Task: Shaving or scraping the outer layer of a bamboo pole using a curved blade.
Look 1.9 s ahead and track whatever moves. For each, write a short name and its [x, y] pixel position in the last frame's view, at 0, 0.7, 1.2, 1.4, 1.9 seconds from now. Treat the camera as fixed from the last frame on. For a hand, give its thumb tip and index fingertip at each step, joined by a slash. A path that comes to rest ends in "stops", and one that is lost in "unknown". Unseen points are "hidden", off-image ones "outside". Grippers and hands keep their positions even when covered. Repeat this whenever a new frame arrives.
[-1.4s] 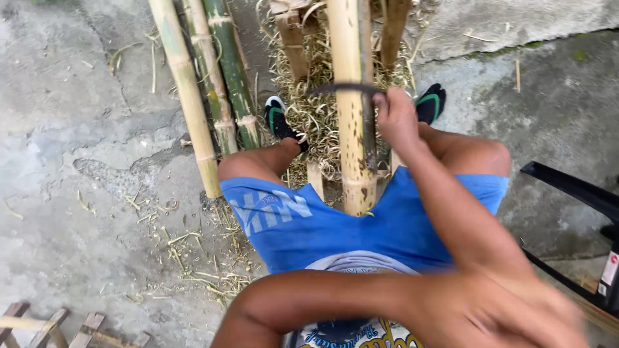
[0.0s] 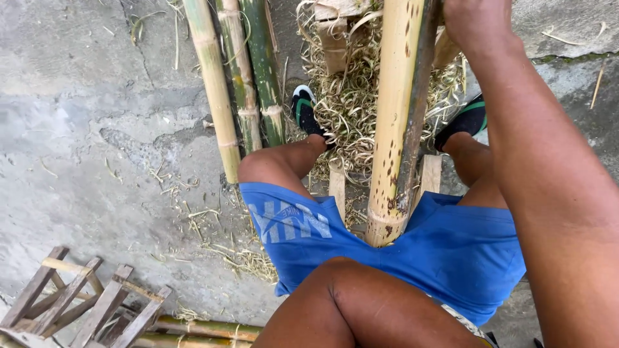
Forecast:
curved dark metal blade: hidden hidden [392, 41] [389, 94] [378, 236]
left hand: [533, 259]/[541, 257] outside [360, 37]/[353, 43] [358, 93]/[351, 98] [353, 241]/[349, 240]
right hand: [458, 3]/[462, 4] outside [415, 50]/[427, 65] [411, 102]/[424, 110] [394, 240]/[404, 240]

